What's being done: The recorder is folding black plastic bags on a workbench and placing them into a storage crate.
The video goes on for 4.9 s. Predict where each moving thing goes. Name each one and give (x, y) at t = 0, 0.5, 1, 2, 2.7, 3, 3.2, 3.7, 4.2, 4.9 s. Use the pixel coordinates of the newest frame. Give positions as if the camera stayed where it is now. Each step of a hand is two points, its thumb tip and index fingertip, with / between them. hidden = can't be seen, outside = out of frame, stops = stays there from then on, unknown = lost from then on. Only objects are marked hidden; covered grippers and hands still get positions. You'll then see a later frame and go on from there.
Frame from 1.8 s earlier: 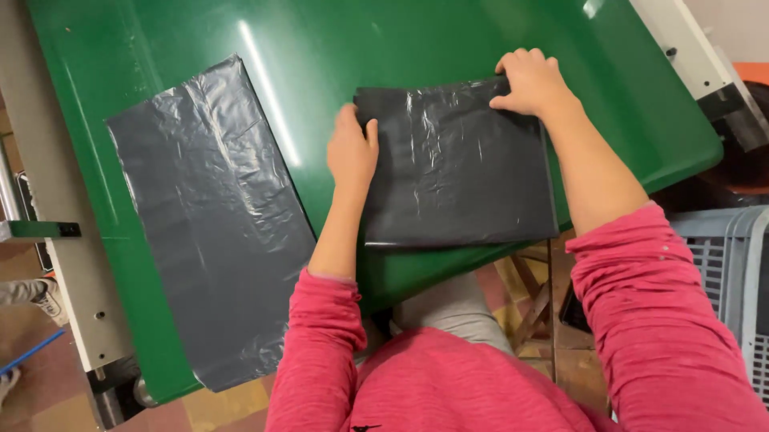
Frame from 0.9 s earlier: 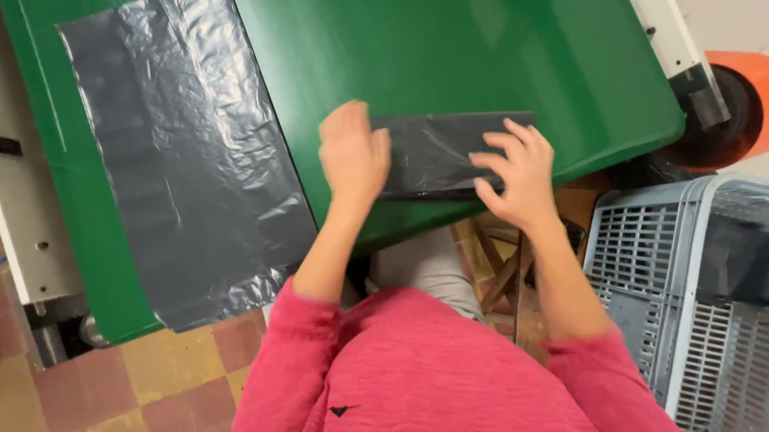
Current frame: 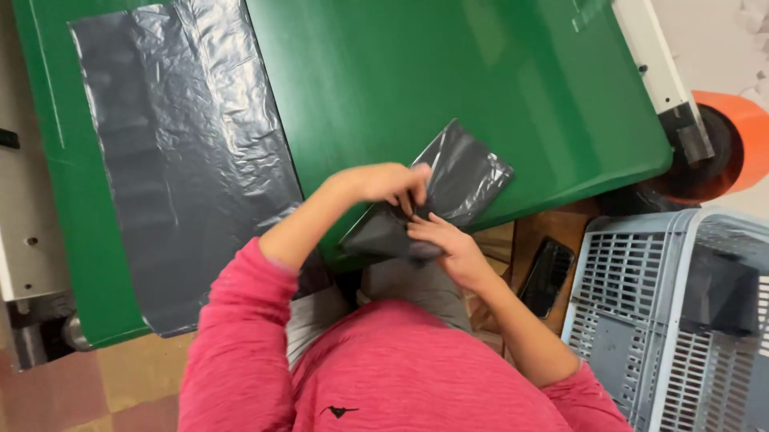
black plastic bag: (439, 190) (433, 185) (446, 194) (446, 194) (446, 194) (446, 194) (446, 194) (446, 194) (446, 194) (469, 170)
black plastic bag: (192, 162) (192, 162) (211, 172) (291, 197) (275, 210) (263, 214) (274, 207) (312, 193) (314, 194) (456, 171)
left hand: (426, 174)/(418, 205) (385, 182)/(372, 180) (196, 311)/(167, 289) (160, 155)/(148, 151) (75, 216)/(160, 198) (165, 288)/(124, 261) (191, 291)/(185, 283) (244, 198)/(236, 206) (280, 196)/(262, 195) (460, 154)/(436, 131)
right hand: (439, 252)/(412, 227) (471, 217)/(465, 208) (283, 289)/(251, 279) (279, 126)/(277, 107) (299, 229)/(284, 229) (288, 252)/(271, 242) (239, 292)/(212, 271) (313, 221)/(303, 205) (343, 222)/(344, 205) (488, 183)/(528, 157)

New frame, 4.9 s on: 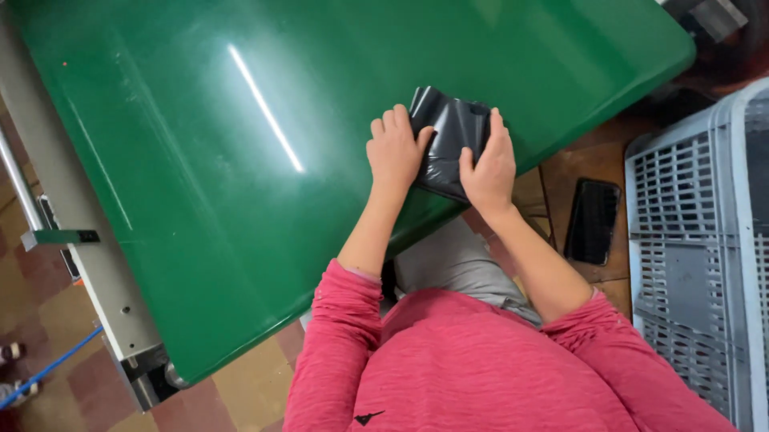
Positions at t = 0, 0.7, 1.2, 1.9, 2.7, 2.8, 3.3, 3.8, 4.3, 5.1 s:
black plastic bag: (449, 142) (566, 132) outside hidden hidden hidden hidden hidden hidden hidden
black plastic bag: (449, 144) (594, 134) outside hidden hidden hidden hidden hidden hidden hidden
black plastic bag: hidden hidden hidden outside (491, 133) (494, 156) (472, 113) (464, 109) (475, 117) (476, 164)
left hand: (432, 128)/(401, 113) (527, 161)/(531, 128) (413, 196)/(403, 184) (446, 232)/(437, 198) (504, 258)/(517, 246) (504, 275)/(516, 261) (395, 104)/(386, 104) (386, 87)/(369, 84) (368, 126)/(417, 117) (443, 220)/(424, 175)
right hand: (467, 150)/(498, 111) (653, 132)/(671, 92) outside (705, 110)/(710, 95) (654, 223)/(634, 197) (683, 222)/(672, 202) (526, 19)/(528, 3) (490, 34)/(491, 3) (541, 100)/(537, 92) (497, 155)/(510, 115)

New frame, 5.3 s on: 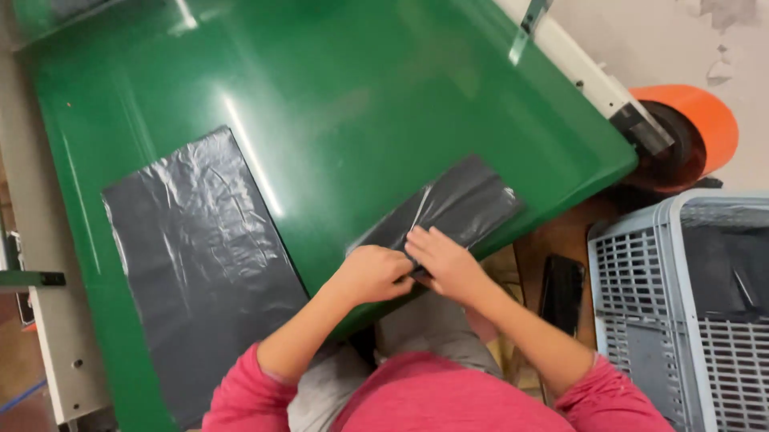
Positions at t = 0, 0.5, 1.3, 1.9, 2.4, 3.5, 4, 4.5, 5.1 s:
black plastic bag: (445, 216) (452, 202) (504, 180) stops
black plastic bag: (202, 270) (202, 270) (202, 270) (173, 311) (256, 263) (232, 270) (257, 278) (294, 249) (429, 207)
left hand: (409, 279)/(402, 271) (412, 187)/(401, 190) (172, 409)/(192, 399) outside (170, 275)/(162, 265) (125, 308)/(157, 283) (250, 349)/(240, 346) (257, 256)/(248, 254) (383, 214)/(376, 199)
right hand: (424, 279)/(415, 241) (467, 216)/(456, 203) (319, 335)/(289, 326) (306, 366)/(284, 359) (305, 177)/(305, 185) (300, 266)/(285, 263) (267, 351)/(243, 334) (318, 251)/(307, 245) (449, 222)/(477, 194)

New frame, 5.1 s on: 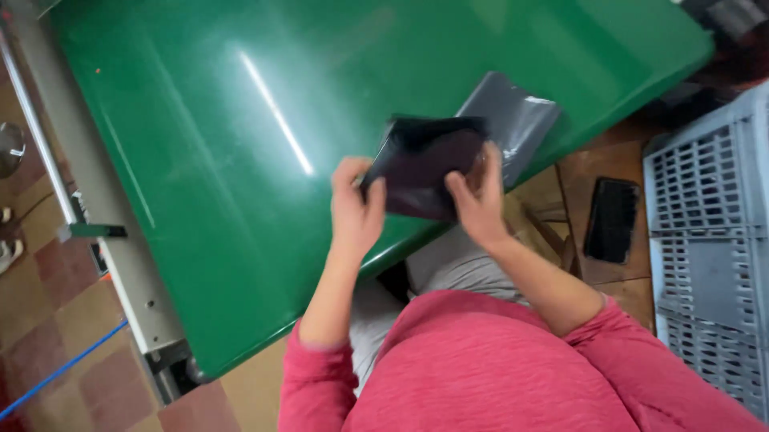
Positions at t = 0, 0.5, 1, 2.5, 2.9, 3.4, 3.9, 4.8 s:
black plastic bag: (514, 120) (489, 132) (535, 117) hidden hidden hidden hidden hidden
black plastic bag: (427, 166) (504, 128) (619, 104) outside outside hidden hidden hidden
black plastic bag: hidden hidden hidden (458, 51) (487, 131) (460, 113) (459, 133) (463, 136)
left hand: (379, 180)/(367, 166) (479, 116)/(457, 92) (590, 106)/(609, 78) (491, 242)/(488, 196) (505, 248)/(516, 228) (377, 104)/(367, 104) (380, 107)/(364, 107) (395, 146)/(378, 134)
right hand: (451, 178)/(477, 144) (516, 139)/(551, 108) (648, 103)/(682, 46) (566, 195)/(558, 193) (645, 155)/(646, 138) (513, 52)/(519, 36) (463, 66)/(455, 30) (506, 142)/(503, 127)

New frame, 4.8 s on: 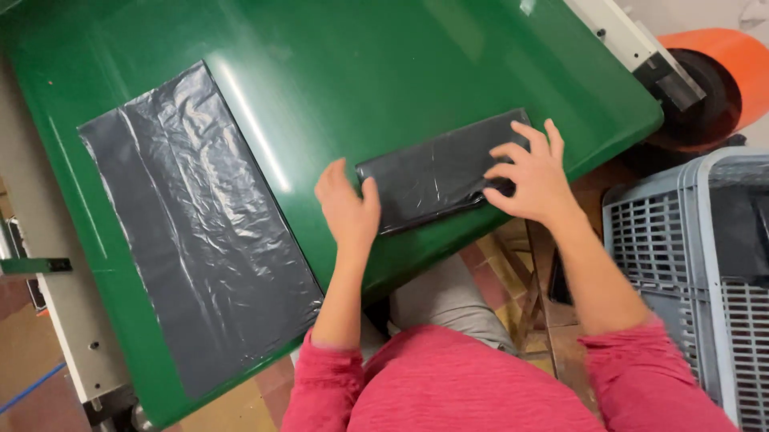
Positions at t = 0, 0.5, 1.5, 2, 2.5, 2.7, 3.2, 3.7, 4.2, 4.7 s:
black plastic bag: (442, 172) (445, 186) (471, 192) (486, 190) stops
black plastic bag: (198, 228) (198, 228) (198, 228) (198, 228) (174, 261) (201, 264) (259, 218) (265, 208) (238, 224) (265, 234)
left hand: (370, 175)/(354, 159) (417, 240)/(390, 186) (436, 191)/(407, 178) (272, 348)/(230, 310) (248, 354)/(236, 341) (222, 399)/(212, 384) (166, 209)/(157, 207) (185, 194)/(159, 190) (117, 254)/(181, 231) (239, 302)/(235, 300)
right hand: (484, 185)/(483, 170) (464, 170)/(482, 129) (500, 230)/(502, 212) (314, 328)/(286, 283) (287, 322)/(266, 319) (334, 324)/(314, 321) (268, 146)/(269, 136) (264, 153)/(262, 135) (281, 218)/(270, 217) (266, 302)/(239, 286)

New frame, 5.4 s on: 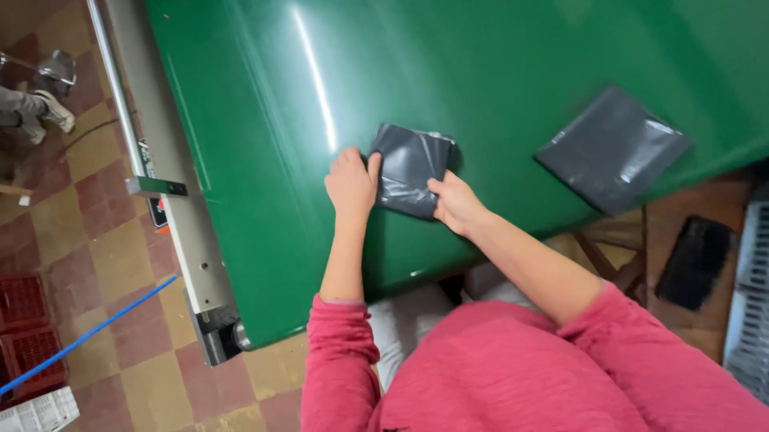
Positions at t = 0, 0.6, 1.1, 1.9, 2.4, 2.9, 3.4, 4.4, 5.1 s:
black plastic bag: (614, 149) (623, 128) (594, 148) outside outside hidden hidden hidden hidden
black plastic bag: (411, 169) (659, 130) (635, 145) outside outside hidden hidden hidden hidden
black plastic bag: hidden hidden hidden hidden outside outside (609, 116) (529, 124) (523, 122)
left hand: (375, 156)/(360, 163) (598, 103)/(578, 101) (603, 124)/(581, 107) (575, 190)/(570, 168) (586, 214)/(586, 189) (613, 242)/(613, 186) (587, 221)/(608, 195) (450, 93)/(437, 98) (495, 91)/(478, 79)
right hand: (428, 181)/(419, 169) (684, 128)/(738, 102) (655, 139)/(705, 94) outside outside unknown

